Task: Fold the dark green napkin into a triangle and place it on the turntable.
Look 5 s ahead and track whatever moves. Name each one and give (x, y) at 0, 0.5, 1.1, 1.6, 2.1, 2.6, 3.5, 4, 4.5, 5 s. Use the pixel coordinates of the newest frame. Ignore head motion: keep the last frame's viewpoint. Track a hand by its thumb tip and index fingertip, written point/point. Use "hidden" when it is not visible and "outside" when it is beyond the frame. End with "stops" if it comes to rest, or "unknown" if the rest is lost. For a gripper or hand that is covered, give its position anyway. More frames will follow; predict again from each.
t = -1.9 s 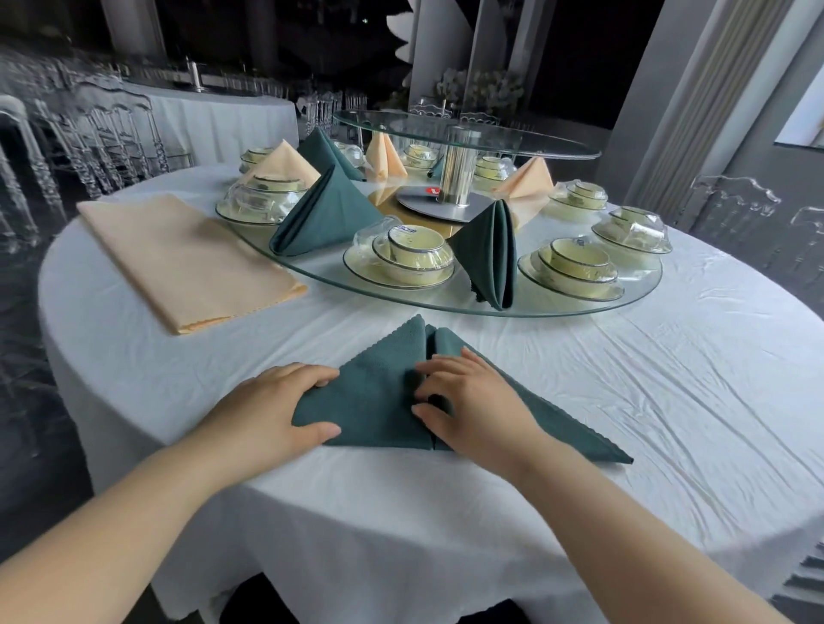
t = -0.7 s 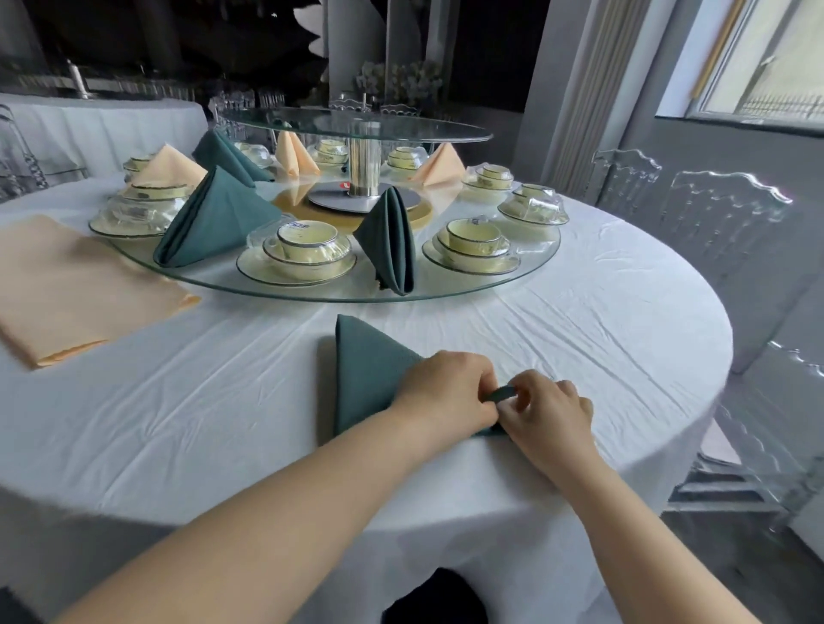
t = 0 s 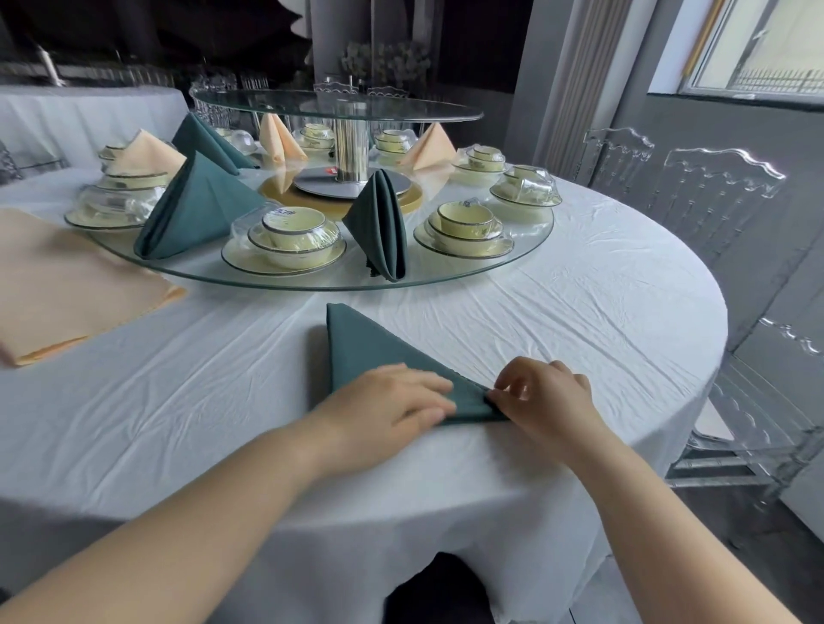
dark green napkin: (380, 360) (410, 384) (393, 390) (386, 378) (379, 365) (394, 334) (371, 364) (452, 331) (446, 330) (441, 328)
left hand: (464, 404)/(470, 395) (397, 375)/(408, 332) (373, 341)/(375, 305) (334, 361)/(363, 354) (337, 409)/(356, 400) (365, 332)/(365, 322) (335, 314)/(364, 297) (341, 303)/(338, 266) (313, 298)/(311, 267) (308, 290)/(309, 261)
right hand: (487, 381)/(496, 388) (425, 371)/(417, 334) (445, 388)/(421, 335) (390, 427)/(389, 378) (421, 434)/(409, 418) (416, 288)/(386, 279) (370, 289)/(385, 281) (452, 283)/(453, 289) (447, 302)/(451, 284) (441, 309)/(456, 282)

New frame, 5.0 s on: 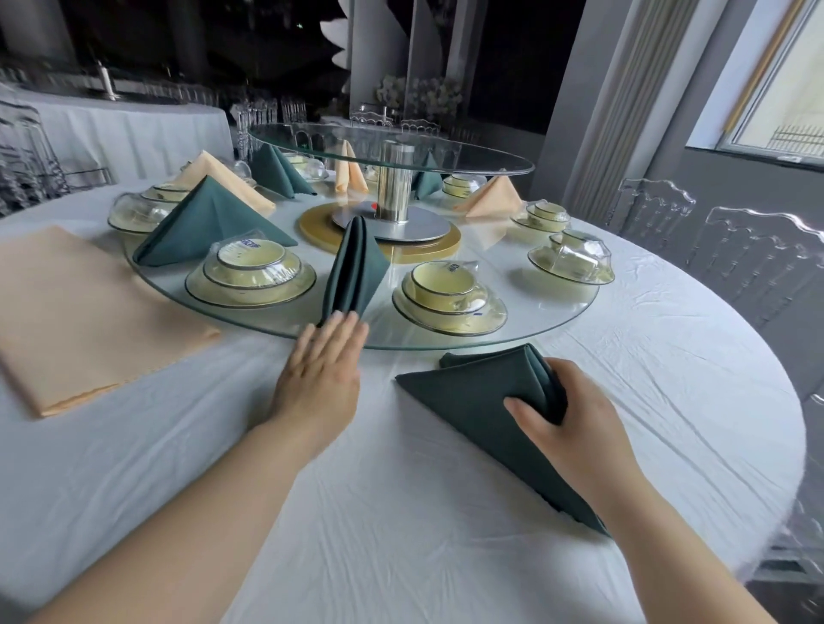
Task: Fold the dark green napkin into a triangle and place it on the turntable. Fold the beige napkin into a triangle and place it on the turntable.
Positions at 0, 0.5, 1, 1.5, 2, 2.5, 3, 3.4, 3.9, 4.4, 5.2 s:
dark green napkin: (502, 414) (508, 417) (506, 418) (531, 390) (464, 285) (428, 271) (426, 266) (426, 264) (426, 264) (426, 270) (426, 270)
beige napkin: (82, 316) (82, 316) (82, 316) (82, 316) (82, 316) (82, 316) (82, 316) (82, 316) (82, 316) (82, 316) (59, 309)
round glass turntable: (373, 251) (377, 252) (378, 252) (372, 250) (351, 243) (341, 239) stops
left hand: (355, 354)/(356, 318) (374, 371)/(370, 326) (359, 359)/(357, 323) (390, 369)/(394, 325) (368, 378)/(385, 324) (373, 369)/(385, 322) (377, 370)/(387, 327) (376, 372)/(385, 326) (384, 366)/(384, 327) (386, 374)/(384, 338) (66, 376)/(74, 380)
right hand: (504, 394)/(520, 364) (518, 403)/(539, 406) (521, 406)/(542, 406) (551, 373)/(598, 406) (485, 272)/(494, 292) (444, 270)/(455, 277) (439, 298)/(460, 306) (430, 297)/(465, 290) (424, 302)/(463, 296) (414, 397)/(432, 368) (417, 399)/(429, 383)

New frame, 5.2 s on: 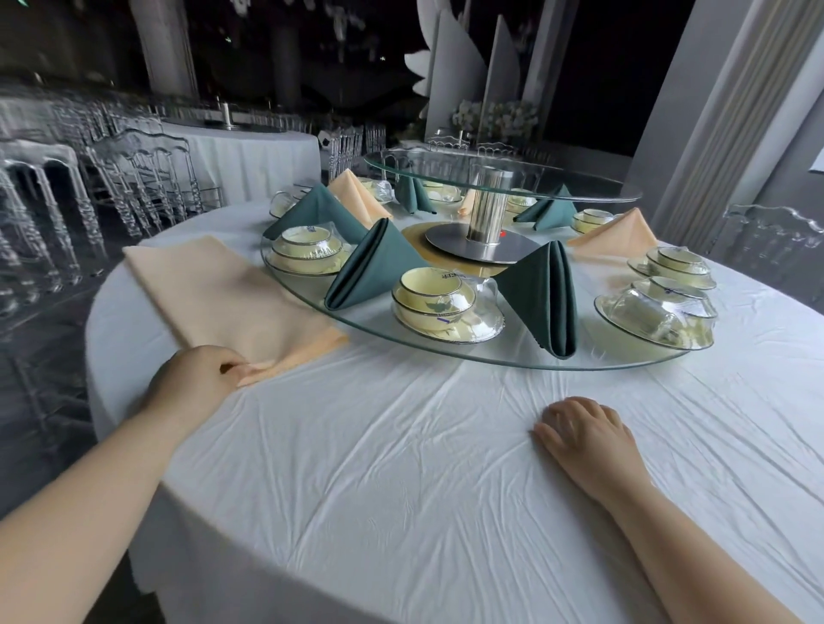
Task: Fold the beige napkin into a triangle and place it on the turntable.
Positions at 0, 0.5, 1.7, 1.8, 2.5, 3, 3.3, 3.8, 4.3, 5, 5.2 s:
beige napkin: (229, 306) (313, 386) (467, 416) (469, 424) (550, 419) (698, 445) (726, 580) (522, 474) (446, 410) (479, 487) (464, 478)
left hand: (243, 362)/(245, 366) (462, 487)/(475, 443) (510, 374)/(516, 348) (518, 388)/(525, 379) (567, 245)/(544, 260) unknown
right hand: (533, 416)/(542, 402) (521, 415)/(527, 440) (667, 367)/(675, 388) (668, 374)/(672, 395) outside/(748, 409) unknown

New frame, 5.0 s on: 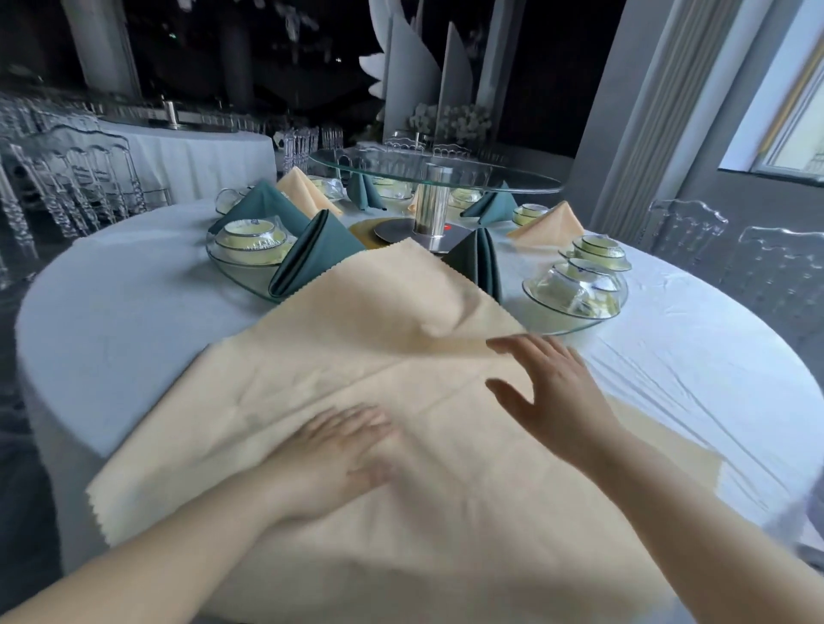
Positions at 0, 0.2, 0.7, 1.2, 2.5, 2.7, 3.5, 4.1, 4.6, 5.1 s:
beige napkin: (406, 437) (402, 444) (389, 452) (404, 505) (417, 443) (419, 437) (391, 379) (376, 357) (396, 350) (390, 345)
left hand: (390, 476)/(407, 405) (394, 426)/(399, 388) (381, 410)/(375, 376) outside/(405, 513) (388, 432)/(407, 407) (398, 411)/(407, 398) (366, 227)/(376, 221) (373, 249)/(372, 213) (382, 257)/(376, 235) (361, 417)/(378, 420)
right hand: (485, 377)/(485, 349) (493, 551)/(497, 510) (455, 574)/(438, 563) (476, 556)/(471, 550) (452, 537)/(421, 523) (460, 468)/(479, 505) (414, 264)/(416, 271) (400, 244)/(401, 247) (470, 364)/(470, 353) (491, 427)/(481, 429)

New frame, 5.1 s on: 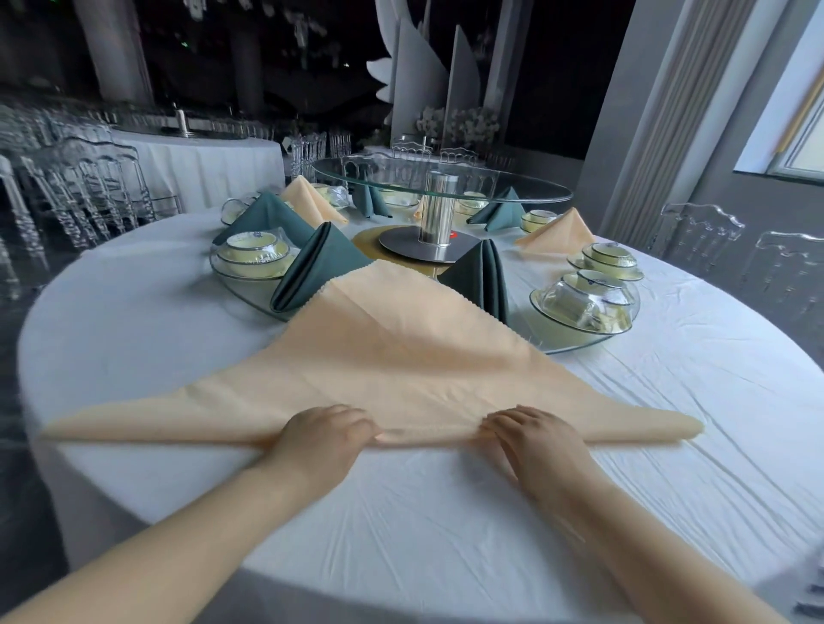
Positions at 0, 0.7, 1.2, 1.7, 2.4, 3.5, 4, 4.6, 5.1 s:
beige napkin: (393, 367) (405, 456) (405, 451) (392, 455) (418, 456) (437, 507) (367, 468) (364, 460) (364, 458)
left hand: (361, 445)/(380, 446) (385, 455)/(385, 406) (383, 450)/(379, 404) (420, 524)/(423, 433) (421, 536)/(430, 429) (414, 552)/(423, 465) (382, 515)/(411, 459) (452, 519)/(428, 518) (450, 521)/(429, 483)
right hand: (497, 454)/(487, 455) (517, 549)/(470, 445) (520, 546)/(470, 443) (476, 550)/(439, 444) (750, 508)/(735, 465) (746, 393)/(752, 412) (450, 347)/(464, 358) (457, 313)/(460, 308) (470, 459)/(471, 450)

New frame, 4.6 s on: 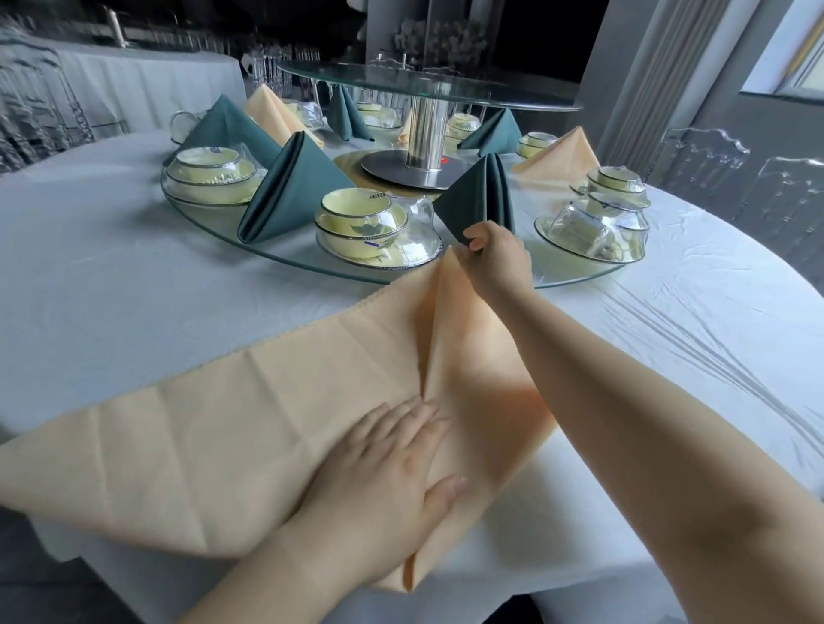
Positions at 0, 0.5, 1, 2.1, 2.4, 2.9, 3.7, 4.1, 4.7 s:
beige napkin: (360, 405) (362, 404) (361, 405) (364, 427) (380, 414) (388, 446) (439, 407) (460, 402) (464, 398)
left hand: (467, 466)/(435, 464) (467, 470)/(435, 427) (484, 524)/(471, 491) (186, 546)/(276, 477) (75, 523)/(131, 429) outside/(19, 519) (398, 305)/(394, 290) (423, 278)/(404, 276) (539, 476)/(500, 447)
right hand: (460, 240)/(463, 235) (485, 401)/(479, 390) (572, 356)/(569, 363) (472, 553)/(466, 540) (458, 539)/(447, 528) (518, 546)/(499, 534) (479, 390)/(465, 365) (500, 403)/(465, 364) (503, 393)/(476, 367)

